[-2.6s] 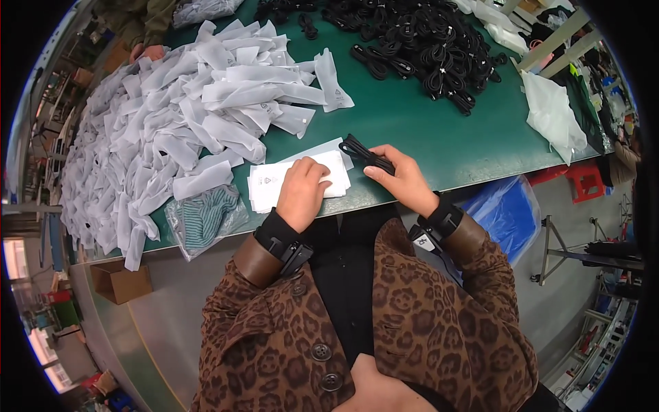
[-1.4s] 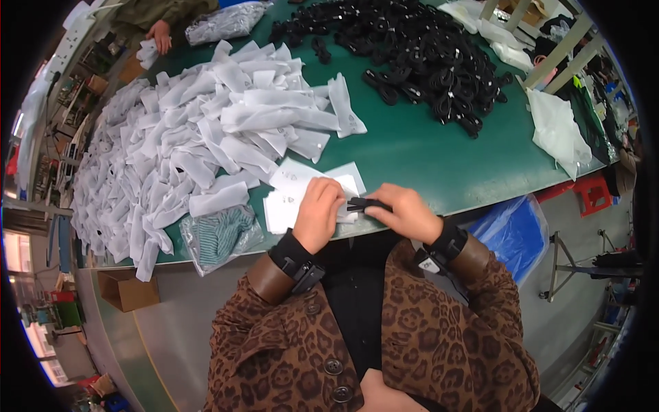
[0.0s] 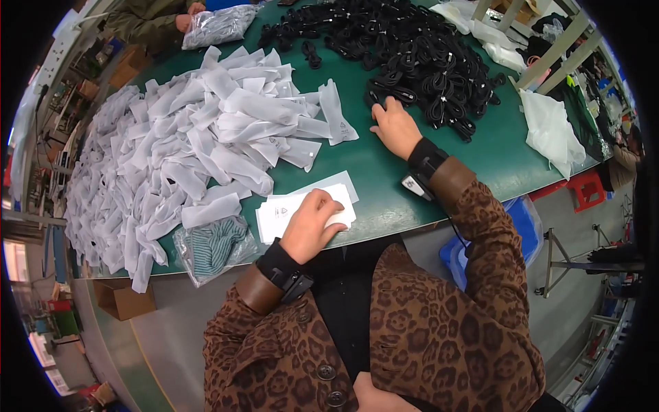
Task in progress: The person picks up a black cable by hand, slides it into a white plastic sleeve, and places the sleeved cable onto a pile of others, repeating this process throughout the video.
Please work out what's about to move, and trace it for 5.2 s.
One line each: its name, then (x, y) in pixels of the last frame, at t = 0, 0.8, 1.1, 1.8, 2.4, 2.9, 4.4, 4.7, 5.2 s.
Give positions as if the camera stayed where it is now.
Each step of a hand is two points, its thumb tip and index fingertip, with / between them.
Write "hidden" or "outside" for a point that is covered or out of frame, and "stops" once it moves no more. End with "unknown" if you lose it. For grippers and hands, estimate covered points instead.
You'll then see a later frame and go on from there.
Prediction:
coiled black cable: (376, 101) (376, 201) (360, 210) hidden hidden hidden hidden hidden hidden
white plastic sleeve: (301, 211) (304, 209) (306, 199) (301, 160) (286, 132) (286, 132) hidden hidden hidden
coiled black cable: (395, 92) (395, 92) (395, 92) (395, 92) (381, 145) (371, 207) (290, 126) (286, 130) (333, 159)
white plastic sleeve: hidden hidden (309, 212) (309, 212) (309, 212) (307, 213) (280, 144) (284, 150) (337, 179)
left hand: (340, 221)/(336, 207) (337, 210)/(333, 208) (334, 209)/(332, 207) (270, 143)/(277, 139) (340, 216)/(338, 210) (334, 211)/(332, 208) (271, 124)/(271, 125) (261, 124)/(265, 127) (313, 138)/(321, 143)
right hand: (378, 127)/(376, 112) (384, 209)/(377, 191) (376, 216)/(365, 201) (365, 164)/(361, 139) (389, 156)/(389, 140) (382, 214)/(378, 199) (414, 104)/(420, 87) (422, 119)/(428, 102) (344, 183)/(340, 150)

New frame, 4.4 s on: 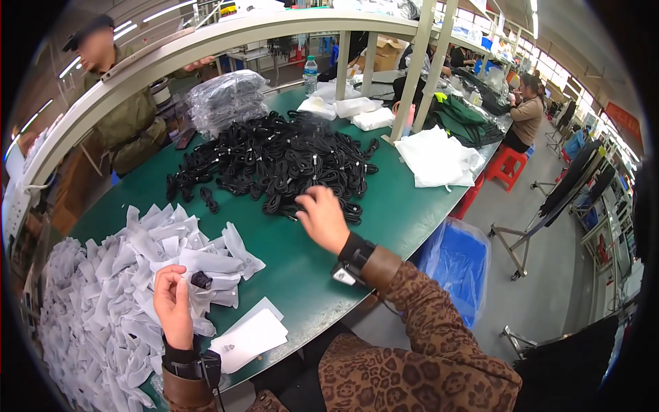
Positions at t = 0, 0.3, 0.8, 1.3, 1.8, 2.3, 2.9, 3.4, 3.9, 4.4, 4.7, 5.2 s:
coiled black cable: (202, 280) (201, 282) (242, 296) (245, 306) hidden hidden hidden hidden hidden hidden hidden hidden
white plastic sleeve: (198, 299) (205, 300) (250, 311) (257, 320) (267, 315) (204, 285) stops
coiled black cable: hidden hidden (318, 240) (318, 240) (318, 240) (316, 226) (320, 259) (303, 271) (295, 289) (290, 305) (291, 315) (292, 319)
white plastic sleeve: (249, 340) (249, 340) (249, 340) (249, 340) (249, 340) (249, 340) (249, 340) (249, 340) (249, 340) (236, 347) stops
left hand: (188, 282)/(189, 282) (182, 282)/(186, 284) (224, 282)/(232, 284) (232, 290)/(240, 289) (237, 287)/(247, 284) (230, 316)/(215, 298) (260, 353)/(242, 329) (194, 384)/(184, 379) (233, 351)/(222, 344) (275, 326)/(270, 323) (270, 326)/(266, 324) (268, 331)/(264, 328)
right hand: (296, 217)/(295, 201) (313, 222)/(311, 205) (260, 310)/(245, 287) (256, 316)/(247, 304) (260, 298)/(258, 291) (314, 235)/(314, 226) (323, 263)/(312, 251) (315, 275)/(307, 263) (302, 295)/(291, 280) (299, 310)/(286, 296) (305, 317)/(290, 307) (307, 319)/(289, 310)

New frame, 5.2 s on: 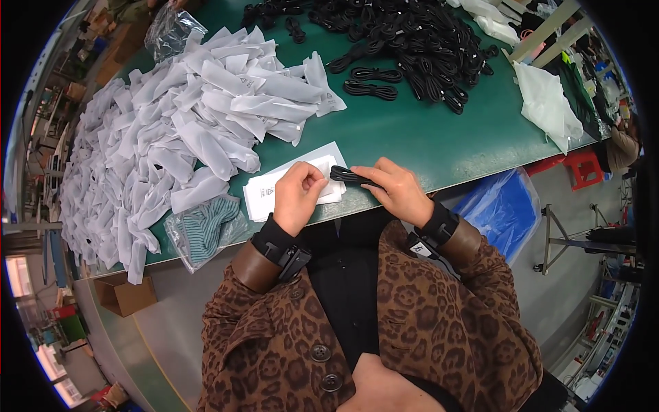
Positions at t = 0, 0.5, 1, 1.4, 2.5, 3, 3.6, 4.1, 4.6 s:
coiled black cable: (355, 178) (352, 180) (356, 183) (350, 179) (312, 141) (309, 148) (319, 161) (331, 155) hidden
white plastic sleeve: (288, 187) (288, 188) (290, 179) (289, 186) (345, 177) (335, 180) (317, 193) (328, 198) (236, 121)
left hand: (320, 184)/(318, 180) (319, 183)/(317, 180) (324, 184)/(324, 181) (319, 181)/(316, 178) (280, 131)/(290, 130) (301, 134)/(316, 132) (303, 141)/(315, 142) (311, 144)/(327, 144) (243, 124)/(225, 108)
right hand: (370, 186)/(357, 167) (367, 188)/(352, 171) (361, 191)/(349, 175) (364, 189)/(354, 171) (311, 166)/(309, 140) (323, 168)/(316, 154) (331, 171)/(327, 161) (342, 161)/(345, 159) (378, 91)/(379, 84)

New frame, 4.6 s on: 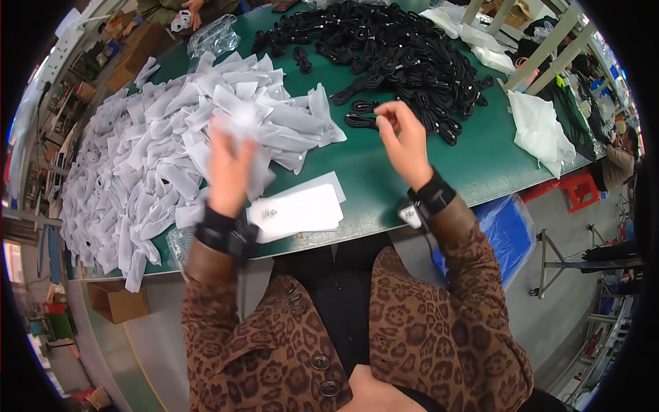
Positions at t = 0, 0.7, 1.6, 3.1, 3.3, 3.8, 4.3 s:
coiled black cable: (364, 122) (367, 167) (355, 215) hidden hidden hidden hidden
coiled black cable: (369, 106) (369, 106) (369, 106) (369, 106) (369, 106) (369, 106) (343, 96)
pile of white sleeved cables: (170, 154) (170, 154) (170, 154) (154, 155) (165, 146) (165, 137) (165, 139)
left hand: (253, 147)/(237, 130) (328, 214)/(324, 210) (325, 209)/(323, 206) (176, 245)/(141, 225) (178, 239)/(149, 214) (167, 220)/(145, 194) (159, 221)/(143, 198)
right hand: (379, 124)/(379, 117) (382, 159)/(378, 147) (363, 212)/(357, 202) (286, 188)/(249, 163) (275, 186)/(244, 160) (237, 151)/(224, 131) (351, 96)/(338, 84)

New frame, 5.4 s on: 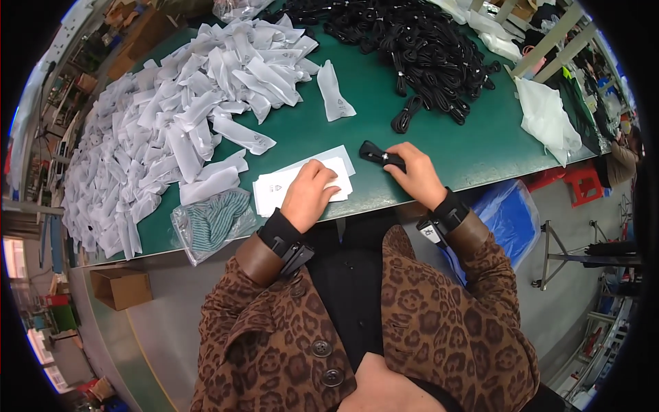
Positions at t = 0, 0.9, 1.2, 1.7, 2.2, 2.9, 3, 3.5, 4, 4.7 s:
coiled black cable: (382, 157) (365, 179) (368, 185) (359, 152) hidden hidden hidden hidden hidden hidden
white plastic sleeve: (293, 186) (294, 185) (304, 164) (324, 160) (252, 103) (250, 117) (250, 117) (250, 117) (250, 117) hidden
coiled black cable: (406, 114) (406, 114) (406, 114) (406, 114) (407, 117) (362, 167) (360, 171) (350, 176) (348, 178) hidden
white plastic sleeve: hidden hidden (318, 178) (318, 178) (318, 178) (297, 183) (296, 183) (292, 186) (294, 182) (303, 146)
left hand: (335, 189)/(330, 182) (331, 183)/(327, 179) (336, 181)/(335, 178) (327, 159)/(324, 155) (240, 107)/(237, 100) (329, 181)/(326, 178) (327, 178)/(325, 176) (322, 179)/(321, 178) (327, 178)/(324, 174) (285, 127)/(289, 126)
right hand: (389, 165)/(390, 151) (372, 189)/(370, 172) (366, 193)/(363, 177) (355, 165)/(353, 144) (406, 116)/(400, 102) (377, 177)/(373, 160) (376, 181)/(370, 166) (373, 188)/(362, 175) (365, 183)/(353, 171) (353, 141)/(351, 124)

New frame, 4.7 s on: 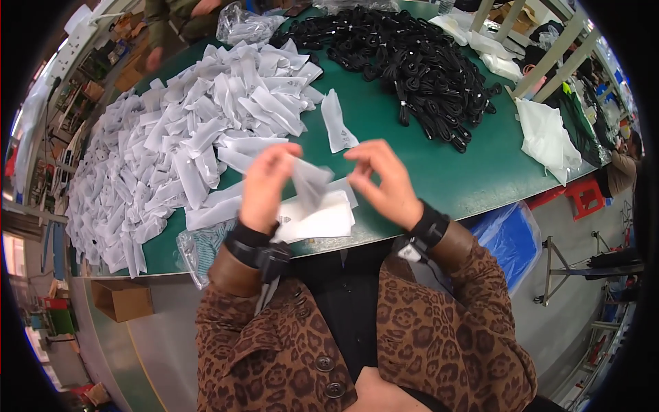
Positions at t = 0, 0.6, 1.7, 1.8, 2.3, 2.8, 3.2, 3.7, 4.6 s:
white plastic sleeve: (307, 179) (241, 140) (241, 140) (241, 140) (241, 140) (241, 140) (241, 140) hidden hidden
coiled black cable: hidden (415, 134) (367, 202) (367, 204) (367, 223) (350, 191) (334, 184) hidden hidden
white plastic sleeve: (314, 219) (314, 219) (293, 217) (293, 217) (310, 203) (330, 201) (335, 210) (279, 150) (271, 130)
coiled black cable: hidden hidden (406, 145) (406, 145) (406, 145) (406, 145) (406, 145) (392, 168) (369, 206)
left hand: (289, 161)/(294, 159) (341, 222)/(340, 214) (330, 211)/(329, 210) (331, 216)/(329, 213) (340, 219)/(340, 216) (332, 190)/(330, 190) (323, 176)/(328, 179) (249, 140)/(250, 136) (332, 211)/(329, 210)
right hand: (356, 175)/(354, 158) (417, 147)/(421, 128) (370, 211)/(370, 198) (369, 212)/(371, 200) (360, 219)/(365, 214) (349, 206)/(358, 180) (345, 204)/(344, 193) (385, 150)/(388, 139) (381, 218)/(385, 205)

